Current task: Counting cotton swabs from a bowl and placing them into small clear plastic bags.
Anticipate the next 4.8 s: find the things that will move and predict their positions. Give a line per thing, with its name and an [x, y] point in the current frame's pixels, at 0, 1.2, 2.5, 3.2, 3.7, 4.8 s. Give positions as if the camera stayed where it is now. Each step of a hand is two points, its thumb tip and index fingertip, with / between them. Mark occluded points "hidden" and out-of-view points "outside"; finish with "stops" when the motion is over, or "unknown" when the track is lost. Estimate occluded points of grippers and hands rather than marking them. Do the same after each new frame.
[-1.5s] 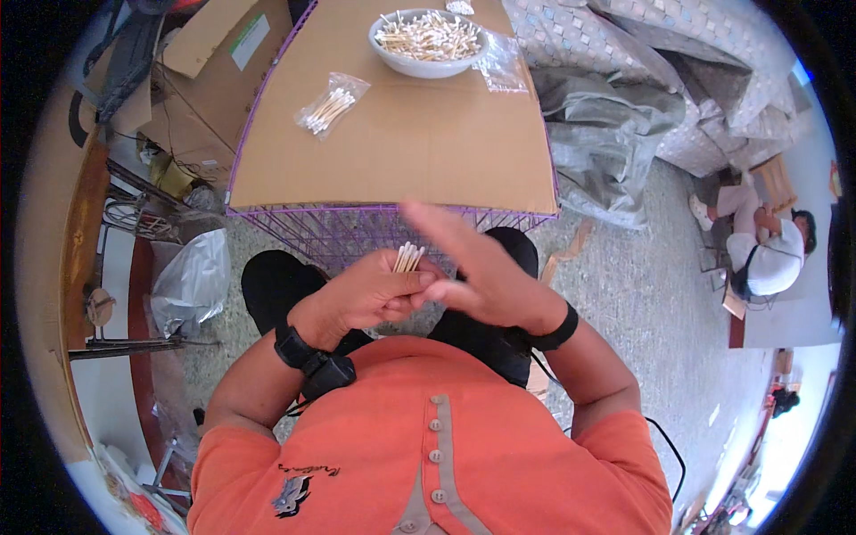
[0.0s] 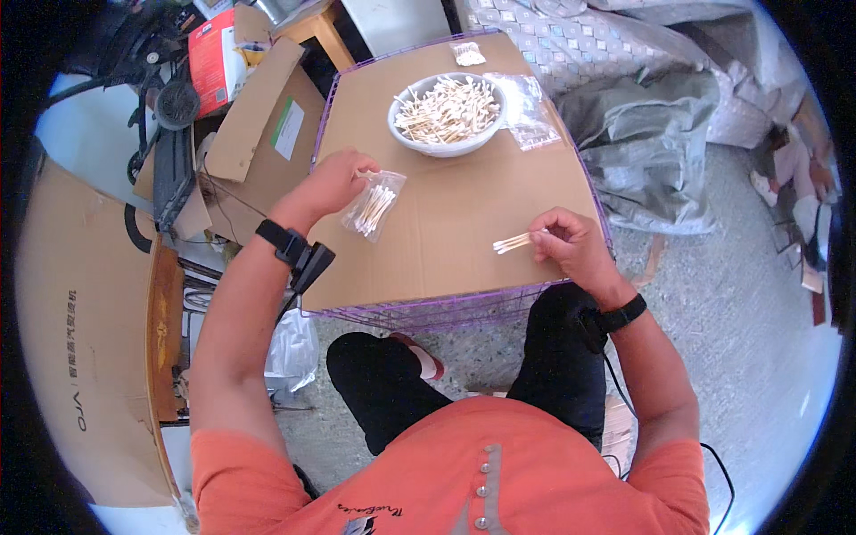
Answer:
small bundle of cotton swabs: [515, 242] [509, 248] [514, 243] [477, 239] [487, 243] hidden
clear plastic bag of cotton swabs: [374, 206] [426, 241] [428, 240] [445, 275] [451, 287] [447, 278]
left hand: [361, 181]/[370, 172] [414, 223]/[425, 207] [421, 208]/[423, 205] [436, 241]/[436, 233] [446, 250]/[446, 243] [440, 244]/[434, 237]
right hand: [532, 237]/[532, 235] [529, 243]/[531, 241] [533, 240]/[534, 238] [501, 230]/[502, 228] [510, 236]/[512, 234] [480, 258]/[474, 213]

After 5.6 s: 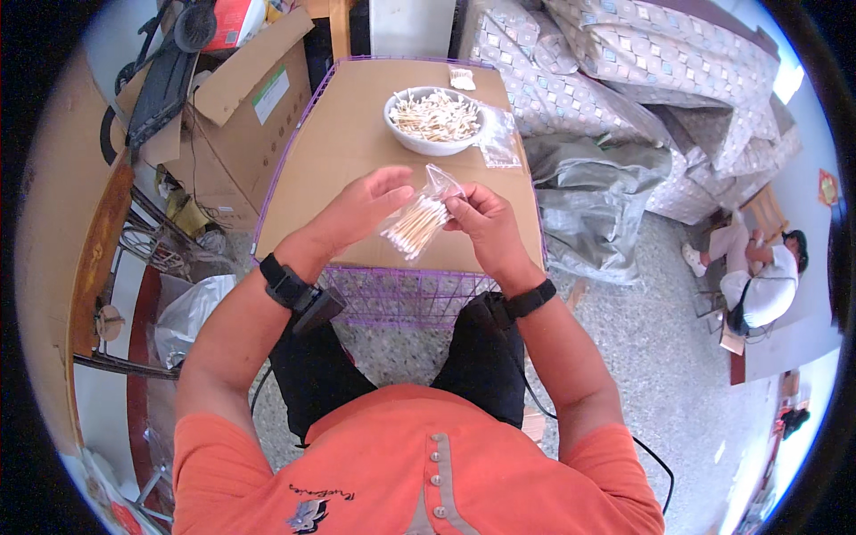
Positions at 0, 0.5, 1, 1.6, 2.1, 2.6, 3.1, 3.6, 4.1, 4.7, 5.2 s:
clear plastic bag of cotton swabs: [421, 217] [434, 214] [440, 214] [395, 171] [346, 161] stops
left hand: [409, 197]/[412, 175] [423, 229]/[434, 225] [420, 213]/[440, 221] [379, 173]/[391, 175] [351, 122]/[355, 118] unknown
right hand: [448, 201]/[442, 201] [450, 194]/[442, 191] [445, 200]/[441, 195] [467, 207]/[464, 199] [489, 221]/[492, 205] unknown

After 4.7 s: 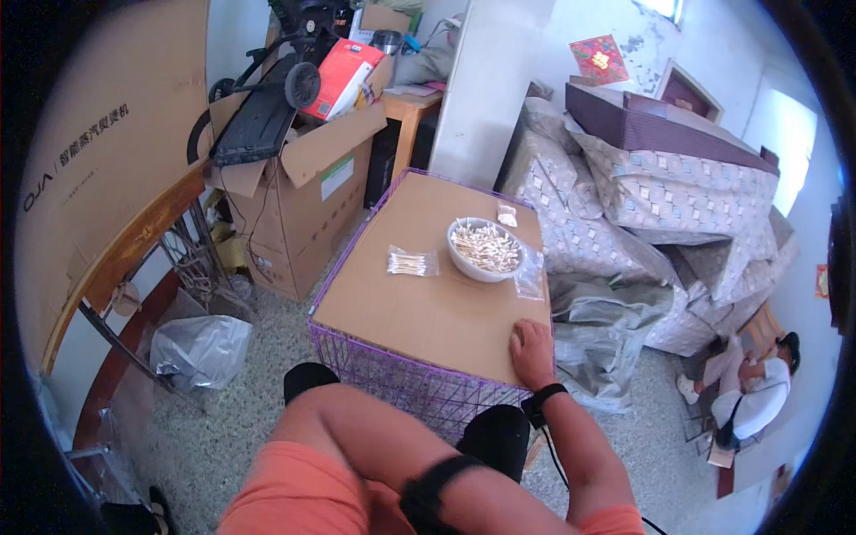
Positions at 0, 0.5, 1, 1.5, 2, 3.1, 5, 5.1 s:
purple wire cage table with cardboard top: [444, 273] [444, 273] [446, 270] [440, 291] [437, 299] [438, 311] stops
left hand: [559, 496]/[570, 495] [358, 283]/[355, 272] [334, 288]/[328, 272] [325, 315]/[319, 293] [337, 273]/[342, 240] [470, 284]/[469, 269] [467, 266]/[473, 269] [466, 265]/[472, 270]
right hand: [517, 337]/[519, 325] [514, 329]/[522, 317] [522, 331]/[543, 320] [529, 349]/[550, 334] [537, 344]/[554, 322] [493, 259]/[496, 257] [496, 276]/[498, 273] [495, 276]/[497, 273]

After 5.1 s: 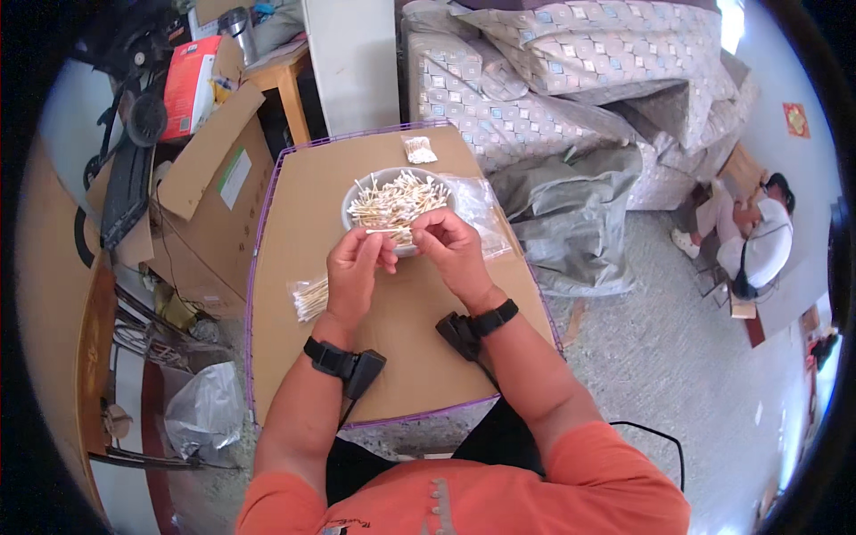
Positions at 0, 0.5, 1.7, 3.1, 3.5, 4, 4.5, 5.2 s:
few loose cotton swabs: [389, 231] [399, 238] [373, 232] [376, 237] [369, 235] [376, 243] [374, 242] [383, 242]
left hand: [375, 235]/[387, 235] [385, 242]/[393, 238] [368, 232]/[380, 228] [381, 241]/[391, 235] [378, 238]/[381, 228] [393, 245]/[395, 236] [385, 242]/[387, 238] [391, 245]/[393, 240]
right hand: [418, 232]/[418, 227] [414, 236]/[415, 228] [446, 219]/[448, 211] [452, 204]/[455, 201] [451, 206]/[451, 205] [431, 218]/[431, 217] [449, 211]/[446, 207] [418, 237]/[418, 227]

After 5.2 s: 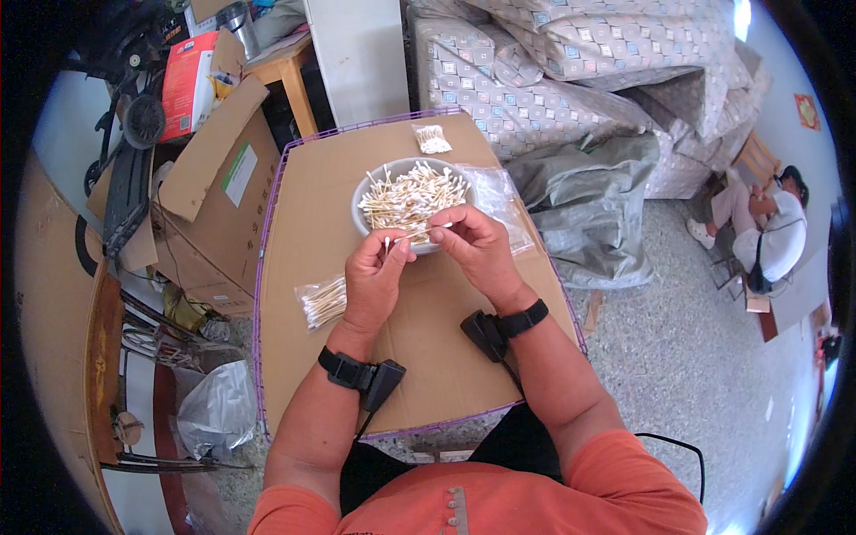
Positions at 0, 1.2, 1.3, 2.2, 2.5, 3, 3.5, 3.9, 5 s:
few loose cotton swabs: [396, 241] [396, 239] [394, 238] [410, 245] [408, 246] [408, 246] [410, 244] [377, 228] [376, 233]
left hand: [405, 243]/[407, 238] [402, 242]/[408, 238] [400, 241]/[404, 237] [416, 250]/[428, 252] [413, 249]/[427, 252] [413, 249]/[429, 251] [413, 247]/[431, 255] [383, 229]/[396, 210] [381, 231]/[396, 226]
right hand: [434, 235]/[434, 224] [423, 247]/[426, 242] [425, 244]/[427, 240] [425, 243]/[426, 232] [427, 242]/[425, 231] [425, 242]/[424, 232] [430, 240]/[427, 227] [436, 259]/[430, 226] [435, 259]/[434, 234]

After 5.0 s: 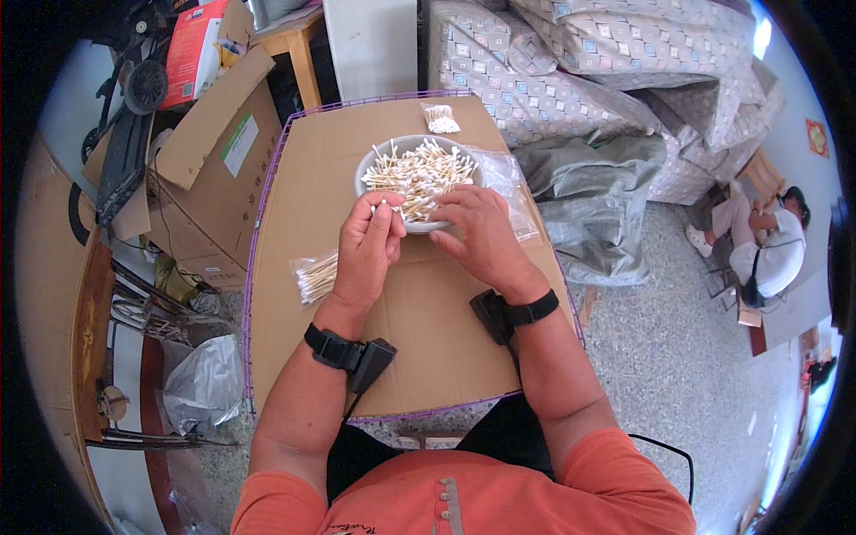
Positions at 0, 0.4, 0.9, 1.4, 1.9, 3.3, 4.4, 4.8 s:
few loose cotton swabs: [380, 207] [382, 207] [388, 212] [393, 214] [386, 214] [402, 227] [407, 231] [407, 232]
left hand: [385, 205]/[401, 202] [387, 206]/[403, 204] [393, 209]/[406, 207] [398, 213]/[410, 209] [394, 211]/[405, 207] [416, 225]/[416, 223] [423, 229]/[424, 228] [423, 229]/[423, 228]
right hand: [438, 239]/[439, 214] [435, 239]/[439, 205] [446, 211]/[444, 198] [439, 196]/[439, 195] [471, 184]/[472, 180] [444, 221]/[445, 216] [436, 228]/[438, 225] [437, 228]/[438, 224]

